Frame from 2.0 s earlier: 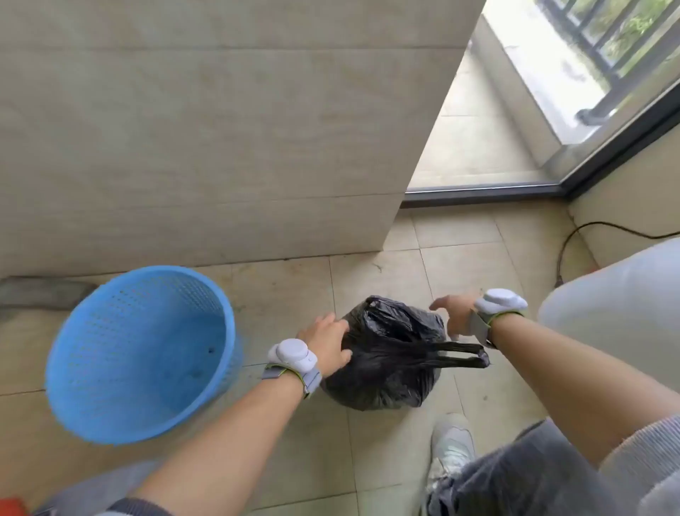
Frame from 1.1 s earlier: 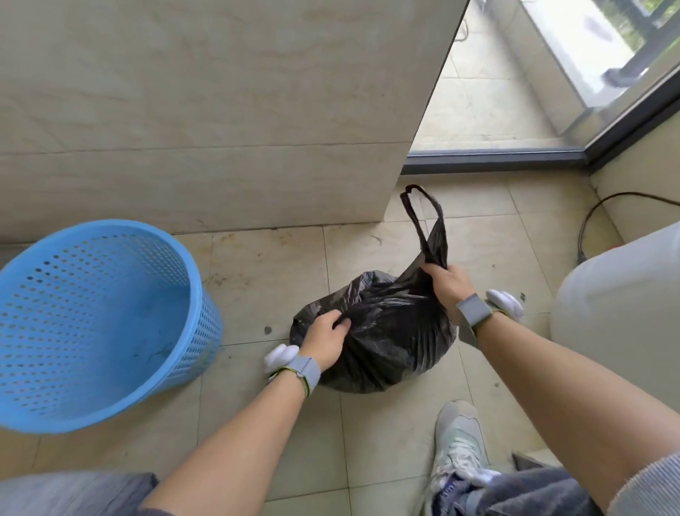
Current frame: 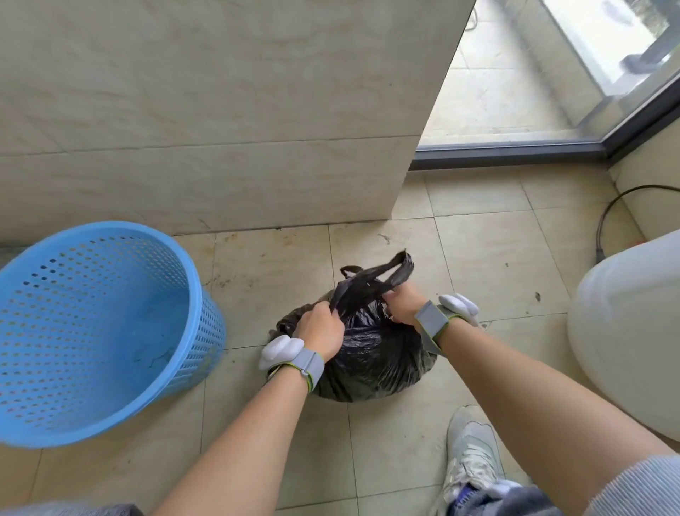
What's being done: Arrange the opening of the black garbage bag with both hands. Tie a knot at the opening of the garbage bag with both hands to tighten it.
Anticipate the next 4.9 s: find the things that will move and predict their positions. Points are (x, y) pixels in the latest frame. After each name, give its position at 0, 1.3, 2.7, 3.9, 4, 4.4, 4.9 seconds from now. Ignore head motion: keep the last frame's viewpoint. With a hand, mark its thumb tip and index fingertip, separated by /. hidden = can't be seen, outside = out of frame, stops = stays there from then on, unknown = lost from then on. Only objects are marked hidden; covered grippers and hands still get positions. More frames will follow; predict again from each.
black garbage bag: (370, 346) (360, 351) (356, 345) (358, 354) (357, 349) (351, 338) (337, 324)
left hand: (332, 307)/(329, 316) (328, 311)/(311, 309) (293, 291)/(293, 284) (339, 331)/(302, 352) (337, 330)/(292, 347) (319, 331)/(293, 351) (307, 333)/(297, 350)
right hand: (389, 292)/(383, 306) (362, 280)/(366, 292) (411, 264)/(419, 294) (389, 303)/(420, 329) (397, 300)/(423, 329) (373, 317)/(399, 328) (364, 279)/(340, 302)

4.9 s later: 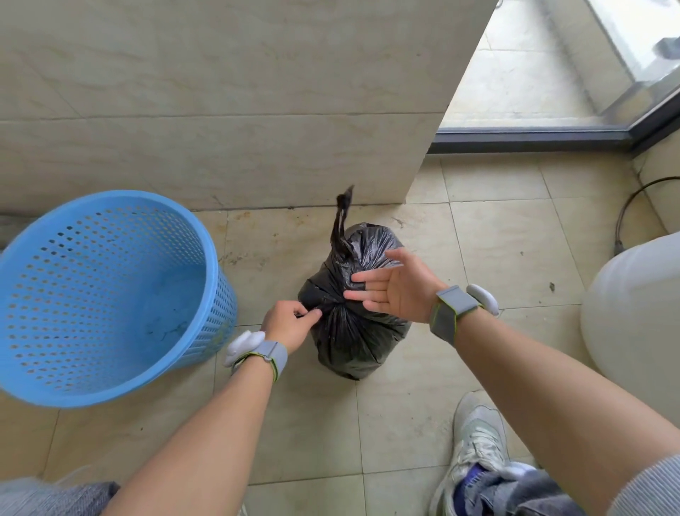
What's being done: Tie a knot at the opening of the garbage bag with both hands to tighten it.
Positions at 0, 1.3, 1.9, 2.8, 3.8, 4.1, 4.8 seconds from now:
black garbage bag: (351, 303) (367, 340) (356, 337) (357, 326) (368, 315) (361, 323) (369, 324)
left hand: (320, 311)/(309, 327) (324, 243)/(328, 229) (307, 292)/(308, 284) (354, 308)/(347, 312) (370, 296)/(368, 302) (351, 317)/(348, 319) (367, 298)/(377, 288)
right hand: (380, 259)/(354, 281) (343, 296)/(375, 314) (373, 283)/(381, 300) (368, 295)/(370, 293) (393, 283)/(398, 286) (377, 284)/(382, 300) (406, 277)/(408, 287)

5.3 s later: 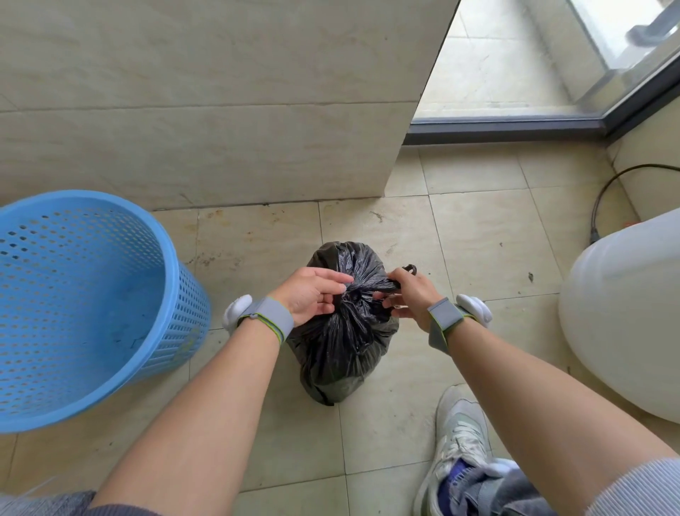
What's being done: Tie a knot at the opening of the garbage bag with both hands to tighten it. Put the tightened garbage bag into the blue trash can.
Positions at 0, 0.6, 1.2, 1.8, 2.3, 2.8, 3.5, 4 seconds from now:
black garbage bag: (344, 321) (338, 310) (335, 312) (333, 321) (343, 318) outside outside (59, 316)
left hand: (344, 293)/(354, 284) (338, 293)/(335, 294) (314, 297)/(315, 301) (300, 306)/(305, 302) (212, 302)/(223, 298) outside outside outside
right hand: (390, 275)/(383, 281) (390, 256)/(392, 265) (399, 265)/(403, 272) (341, 300)/(361, 317) (341, 250)/(361, 279) outside (1, 342)/(42, 334) (79, 352)/(105, 339)

